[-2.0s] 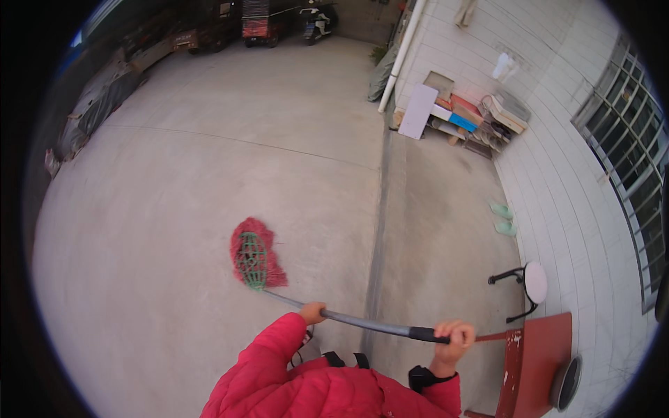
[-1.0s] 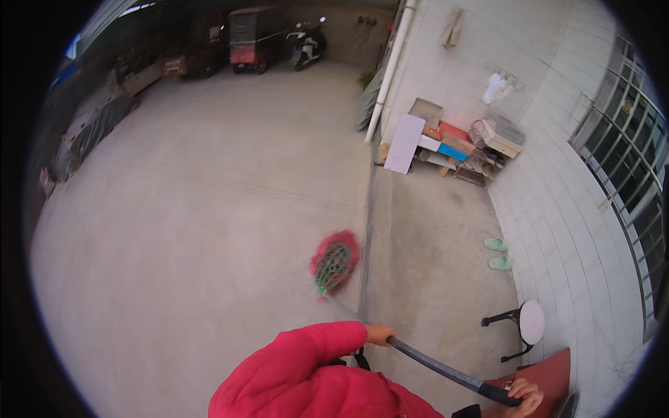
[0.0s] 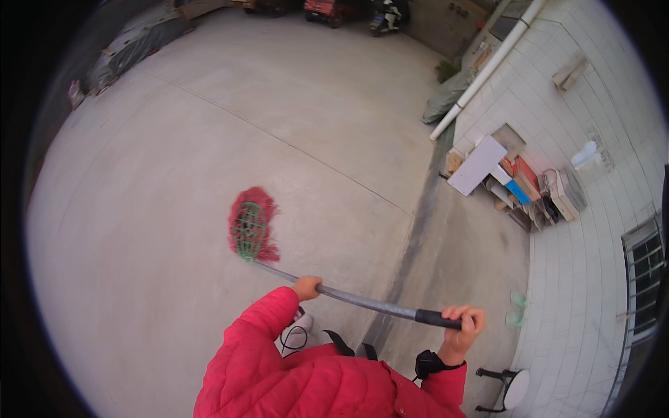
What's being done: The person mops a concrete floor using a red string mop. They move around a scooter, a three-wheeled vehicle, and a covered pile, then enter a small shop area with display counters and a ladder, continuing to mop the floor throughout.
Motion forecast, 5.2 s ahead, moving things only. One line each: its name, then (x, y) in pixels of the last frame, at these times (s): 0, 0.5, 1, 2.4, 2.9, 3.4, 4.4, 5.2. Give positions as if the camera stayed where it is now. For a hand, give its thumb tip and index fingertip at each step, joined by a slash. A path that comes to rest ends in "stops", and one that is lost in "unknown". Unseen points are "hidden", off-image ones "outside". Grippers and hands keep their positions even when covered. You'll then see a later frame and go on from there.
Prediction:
red string mop with grey handle: (278, 273) (345, 237) (427, 256) (397, 170) (440, 186) (386, 152) (448, 135) (403, 108)
left hand: (321, 291)/(319, 288) (378, 289)/(378, 284) (428, 302)/(429, 298) (434, 223)/(435, 219) (454, 236)/(455, 233) (398, 191)/(397, 189) (459, 183)/(460, 181) (395, 144)/(392, 143)
right hand: (470, 316)/(467, 319) (537, 360)/(526, 363) (551, 353)/(542, 358) (566, 229)/(558, 228) (567, 221)/(560, 225) (506, 158)/(504, 162) (549, 157)/(545, 163) (475, 109)/(476, 111)

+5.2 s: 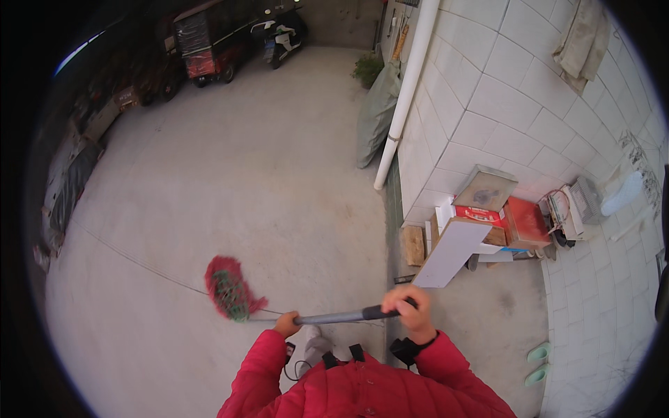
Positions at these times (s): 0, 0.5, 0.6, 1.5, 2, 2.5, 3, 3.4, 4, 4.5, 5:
red string mop with grey handle: (267, 321) (242, 273) (259, 256) (366, 201) (292, 199) (243, 171) (316, 128) (334, 118) (276, 133) (278, 93) (326, 85)
left hand: (303, 323)/(298, 322) (301, 293)/(296, 288) (322, 285)/(317, 279) (392, 244)/(392, 240) (322, 228)/(319, 227) (284, 201)/(279, 199) (355, 166)/(353, 164) (363, 156)/(361, 154) (292, 161)/(288, 160) (302, 123)/(299, 121) (354, 116)/(355, 114)
right hand: (396, 302)/(399, 304) (420, 247)/(419, 258) (459, 256)/(454, 265) (507, 213)/(507, 222) (402, 162)/(404, 164) (351, 118)/(352, 122) (403, 95)/(407, 104) (415, 87)/(417, 93) (341, 88)/(341, 90) (346, 57)/(346, 59) (373, 51)/(373, 55)

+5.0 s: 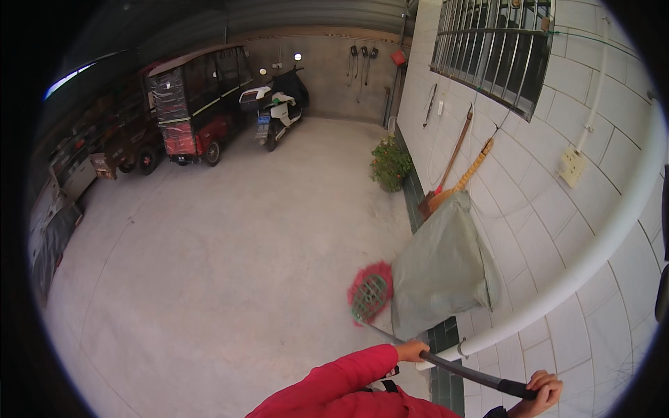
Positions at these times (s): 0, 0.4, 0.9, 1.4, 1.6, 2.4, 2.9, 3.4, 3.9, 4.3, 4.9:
red string mop with grey handle: (385, 334) (384, 309) (308, 323) (245, 339) (262, 281) (368, 224) (297, 222) (270, 203) (357, 164) (390, 170) (332, 162)
left hand: (423, 361)/(423, 355) (413, 336)/(412, 330) (333, 333)/(328, 332) (283, 340)/(276, 338) (298, 303)/(293, 301) (415, 256)/(416, 252) (335, 242)/(333, 240) (310, 224)/(308, 223) (392, 201)/(391, 199) (417, 208)/(416, 206) (347, 199)/(345, 198)
right hand: (547, 383)/(541, 389) (538, 314)/(536, 318) (426, 274)/(428, 276) (358, 245)/(359, 246) (384, 217)/(386, 220) (488, 185)/(486, 191) (393, 164)/(396, 167) (369, 143)/(370, 149) (456, 124)/(457, 132) (462, 134)/(463, 141) (403, 134)/(404, 136)

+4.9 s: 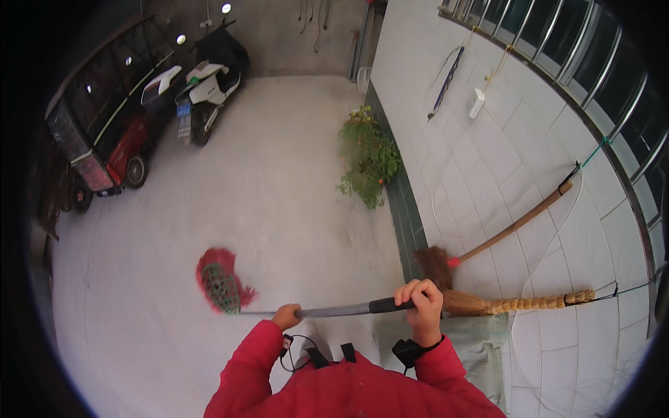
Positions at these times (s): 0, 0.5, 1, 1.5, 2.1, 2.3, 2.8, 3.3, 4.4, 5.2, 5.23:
red string mop with grey handle: (261, 313) (271, 244) (328, 209) (296, 182) (229, 187) (247, 151) (331, 113) (318, 105) (307, 75) stops
left hand: (304, 316)/(300, 314) (340, 278)/(335, 271) (367, 246)/(367, 242) (322, 222)/(321, 219) (264, 217)/(260, 214) (285, 186)/(284, 183) (360, 155)/(360, 153) (326, 149)/(326, 147) (328, 109)/(327, 108) (318, 112)/(317, 111) (313, 113)/(312, 112)
right hand: (417, 293)/(419, 299) (500, 277)/(488, 286) (456, 217)/(459, 228) (404, 147)/(411, 153) (327, 125)/(330, 128) (357, 97)/(359, 103) (416, 82)/(418, 90) (379, 76)/(383, 77) (373, 43)/(374, 49) (358, 51)/(360, 51) (353, 53)/(355, 53)

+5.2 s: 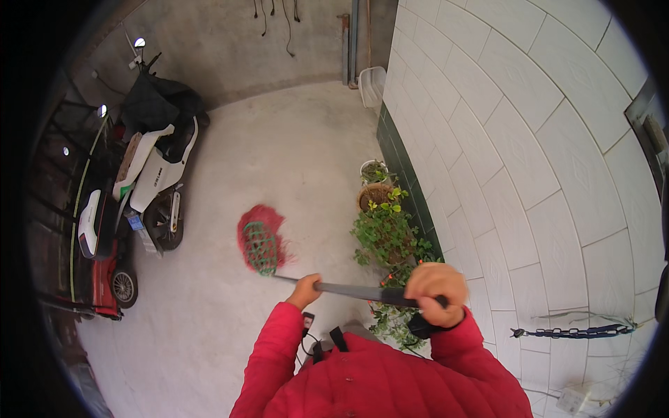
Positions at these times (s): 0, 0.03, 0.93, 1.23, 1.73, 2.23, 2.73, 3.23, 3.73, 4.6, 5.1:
red string mop with grey handle: (289, 279) (282, 282) (206, 249) (253, 182) (310, 145) (246, 152) (205, 165) (283, 92) (323, 79) (238, 120) (289, 92)
left hand: (323, 287)/(321, 285) (315, 288)/(312, 286) (261, 263)/(257, 258) (319, 214)/(316, 211) (360, 188)/(357, 183) (286, 178)/(284, 177) (265, 169)/(260, 168) (339, 119)/(337, 116) (363, 111)/(360, 109) (291, 108)/(289, 108) (340, 85)/(341, 84)
right hand: (421, 301)/(429, 301) (403, 296)/(411, 296) (292, 205)/(305, 209) (379, 213)/(397, 221) (423, 116)/(436, 129) (317, 92)/(326, 90) (301, 54)/(305, 60) (393, 31)/(395, 42) (410, 37)/(411, 38) (328, 25)/(329, 27) unknown

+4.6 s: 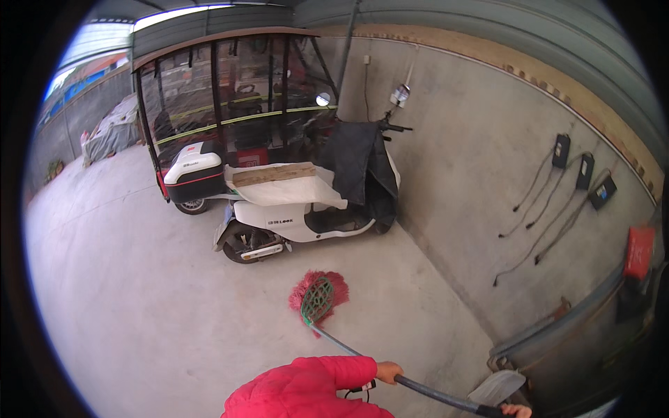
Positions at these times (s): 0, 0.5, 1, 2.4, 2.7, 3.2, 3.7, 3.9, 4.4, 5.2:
red string mop with grey handle: (337, 343) (429, 354) (467, 379) (461, 292) (467, 295) (430, 263) (352, 246) (336, 260) (369, 288) (317, 311)
left hand: (395, 384)/(396, 380) (454, 417)/(458, 414) outside (490, 342)/(491, 339) (490, 338)/(492, 334) (456, 290)/(455, 288) (384, 263)/(382, 261) (368, 275)/(366, 272) (419, 298)/(417, 296) (380, 314)/(377, 312)

